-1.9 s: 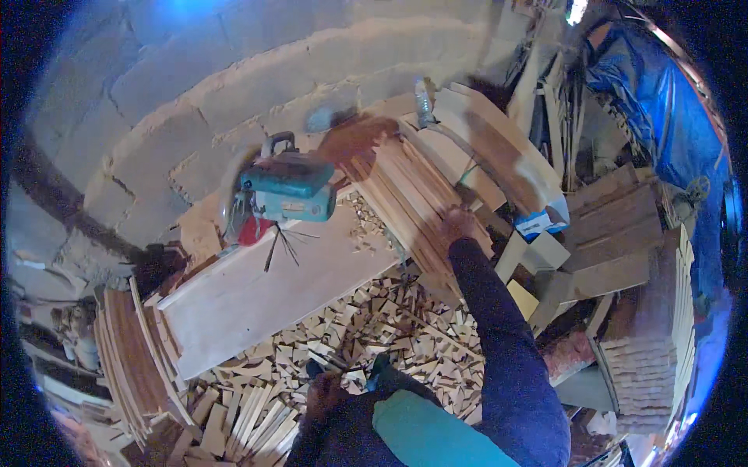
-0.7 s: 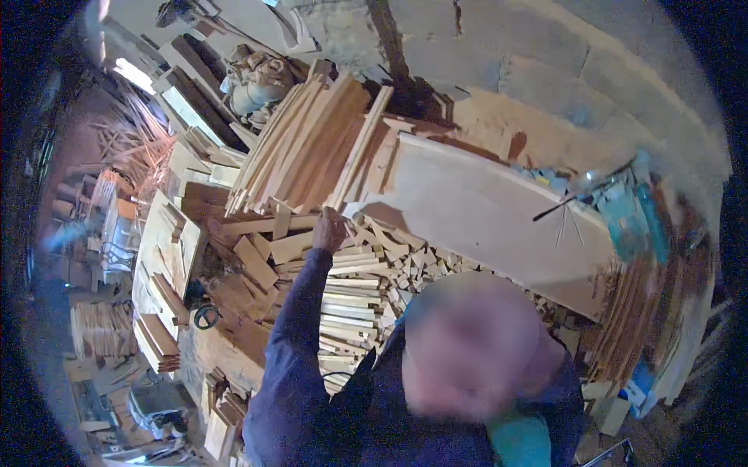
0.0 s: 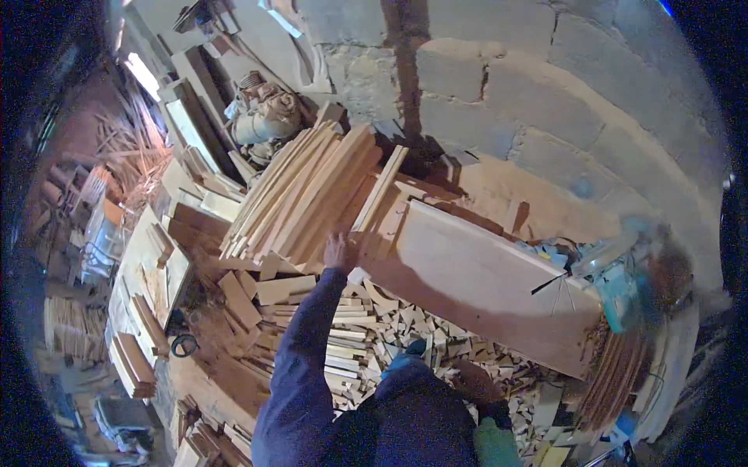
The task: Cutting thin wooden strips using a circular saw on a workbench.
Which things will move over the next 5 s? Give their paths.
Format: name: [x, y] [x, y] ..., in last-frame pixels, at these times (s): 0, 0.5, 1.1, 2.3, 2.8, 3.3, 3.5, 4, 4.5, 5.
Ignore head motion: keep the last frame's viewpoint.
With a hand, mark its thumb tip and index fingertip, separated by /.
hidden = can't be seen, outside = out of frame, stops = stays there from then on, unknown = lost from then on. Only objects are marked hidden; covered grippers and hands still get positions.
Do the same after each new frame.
thin wooden strip: [383, 194] [382, 195] [450, 287] [472, 327] [479, 323] [467, 325] [455, 326] [484, 328] [470, 318] [465, 320]
thin wooden strip: [376, 190] [378, 193] [445, 281] [469, 320] [475, 316] [458, 298] [442, 271] [478, 319] [465, 312] [463, 314]
left hand: [357, 244]/[344, 233] [357, 250]/[349, 238] [358, 324]/[363, 319] [390, 315]/[402, 313] [393, 309]/[403, 305] [389, 297]/[392, 293] [383, 274]/[385, 267] [396, 307]/[404, 302] [399, 307]/[407, 298] [422, 305]/[435, 299]
right hand: [452, 379]/[456, 368] [448, 380]/[452, 370] [465, 341]/[464, 339] [523, 336]/[525, 331] [520, 334]/[518, 321] [509, 333]/[512, 322] [514, 336]/[513, 325] [510, 337]/[511, 328] [507, 337]/[513, 329] [534, 344]/[543, 338]

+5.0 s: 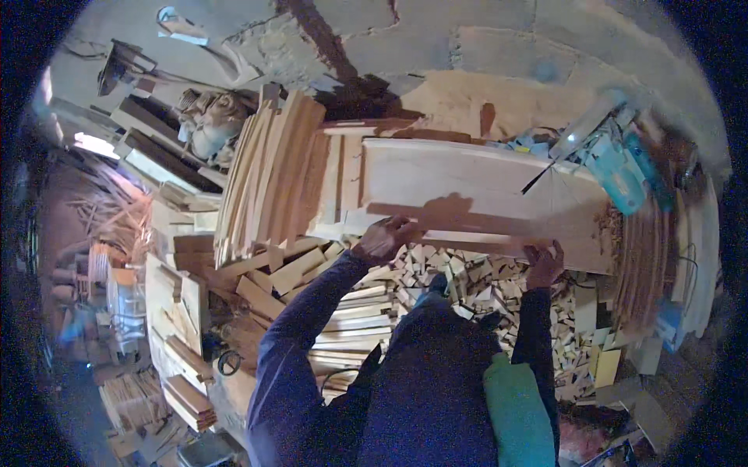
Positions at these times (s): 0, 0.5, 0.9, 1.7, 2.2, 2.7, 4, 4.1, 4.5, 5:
thin wooden strip: [456, 242] [444, 236] [434, 236] [444, 211] [437, 184] [444, 157] [449, 157] stops
thin wooden strip: [453, 236] [443, 229] [391, 179] [330, 160] stops
left hand: [408, 239]/[418, 229] [385, 232]/[396, 224] [353, 218]/[355, 207] [357, 202]/[347, 188] [422, 194]/[430, 184] [431, 162]/[436, 153] [478, 162]/[474, 138] stops
right hand: [545, 247]/[553, 239] [529, 243]/[532, 234] [536, 248]/[541, 238] [543, 269]/[549, 259] [549, 239]/[549, 235] [545, 325]/[541, 323] [574, 299]/[571, 295] [578, 295]/[575, 291] [591, 285]/[588, 281] [575, 285]/[572, 280]

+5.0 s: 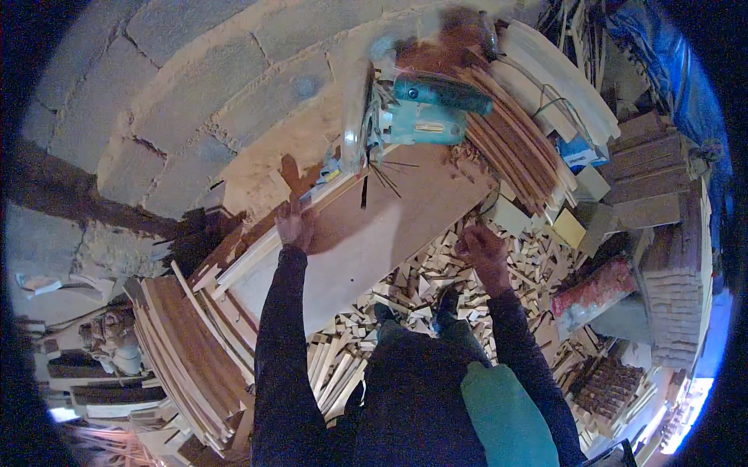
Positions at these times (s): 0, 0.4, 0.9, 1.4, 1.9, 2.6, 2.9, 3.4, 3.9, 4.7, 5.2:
left hand: [312, 214]/[293, 194] [317, 212]/[294, 192] [327, 204]/[309, 184] [327, 206]/[314, 184] [323, 204]/[316, 191] [325, 211]/[316, 190] [323, 217]/[329, 195] [327, 218]/[330, 197] [324, 208]/[329, 195] stops
right hand: [469, 236]/[464, 234] [478, 209]/[477, 202] [478, 190]/[472, 184] [424, 93]/[435, 70] [409, 94]/[413, 69] [408, 95]/[410, 76] [408, 93]/[411, 77] [409, 96]/[414, 80] [409, 91]/[407, 75] [404, 96]/[403, 75] [402, 97]/[405, 79]

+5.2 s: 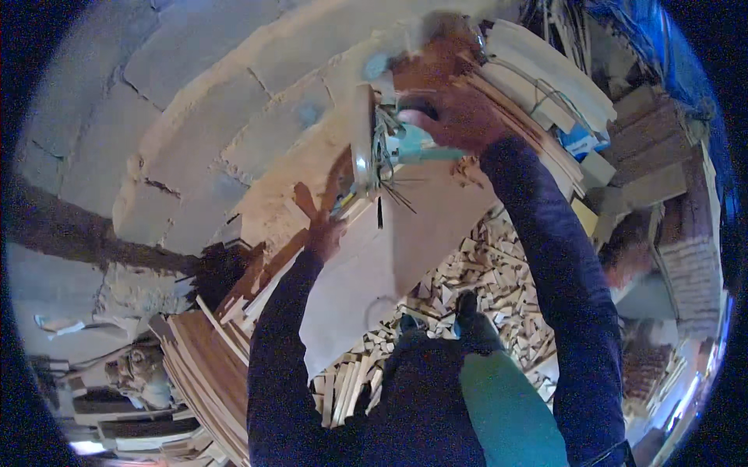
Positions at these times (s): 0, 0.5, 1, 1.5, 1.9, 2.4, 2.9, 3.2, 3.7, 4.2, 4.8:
teal circular saw: [408, 134] [406, 140] [413, 140] [407, 137] [407, 155] [414, 171] [407, 147] stops
thin wooden strip: [304, 252] [305, 255] [308, 250] [308, 253] [307, 252] [307, 251] [307, 253] [308, 254] [306, 257] [306, 256] [321, 274]
left hand: [342, 230]/[343, 224] [347, 219]/[344, 218] [344, 226]/[345, 215] [346, 224]/[341, 218] [342, 226]/[345, 220] [343, 226]/[345, 215] [347, 223]/[347, 217] [344, 232]/[338, 221] [288, 283]/[281, 272] [274, 299]/[264, 289] [287, 310]/[273, 293]
right hand: [406, 119]/[406, 100] [404, 124]/[404, 99] [405, 129]/[410, 111] [405, 123]/[406, 102] [412, 165]/[419, 133] [410, 208]/[434, 183] [440, 142]/[428, 125] [441, 141]/[411, 117] [445, 139]/[418, 114] [441, 136]/[422, 114] [441, 139]/[429, 118]

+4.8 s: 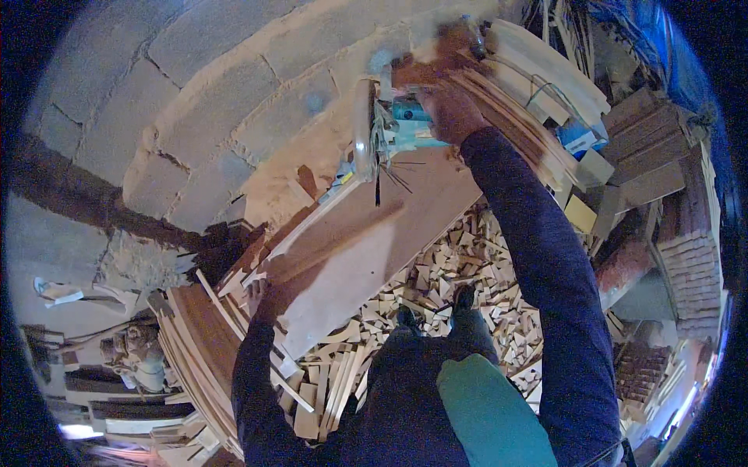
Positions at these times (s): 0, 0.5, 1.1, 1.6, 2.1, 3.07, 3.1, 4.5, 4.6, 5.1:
thin wooden strip: [319, 253] [331, 270] [328, 271] [317, 287] [282, 292] [309, 240] [309, 239] stops
left hand: [285, 287]/[272, 270] [295, 301]/[282, 294] [301, 287]/[299, 295] [282, 279]/[283, 287] [279, 299]/[277, 281] [322, 248]/[316, 228] [323, 246]/[315, 227] [324, 227]/[316, 220] [327, 225]/[313, 216] [332, 215]/[318, 201]

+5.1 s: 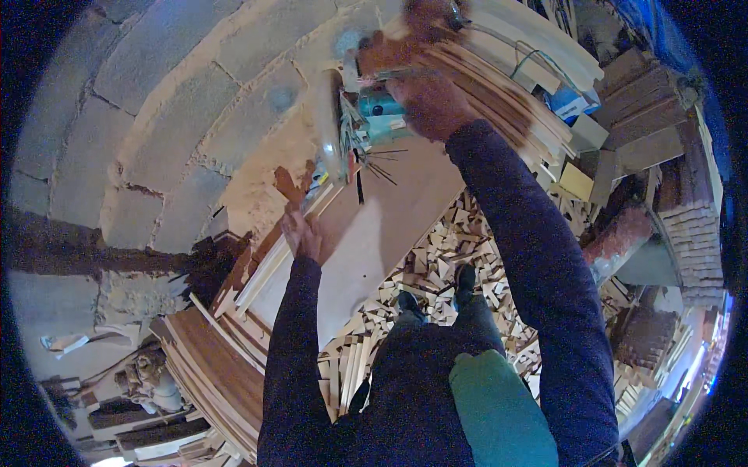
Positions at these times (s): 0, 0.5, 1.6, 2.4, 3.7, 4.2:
teal circular saw: [374, 118] [374, 120] [372, 115] [384, 131] [377, 110] [379, 94]
left hand: [314, 217]/[298, 205] [317, 220]/[317, 208] [320, 222]/[319, 205] [323, 219]/[320, 203] [297, 264]/[284, 245] [262, 288]/[254, 276]
right hand: [408, 102]/[397, 87] [408, 105]/[398, 90] [372, 118]/[375, 87] [393, 164]/[405, 130] [412, 93]/[390, 72] [402, 73]/[371, 58]

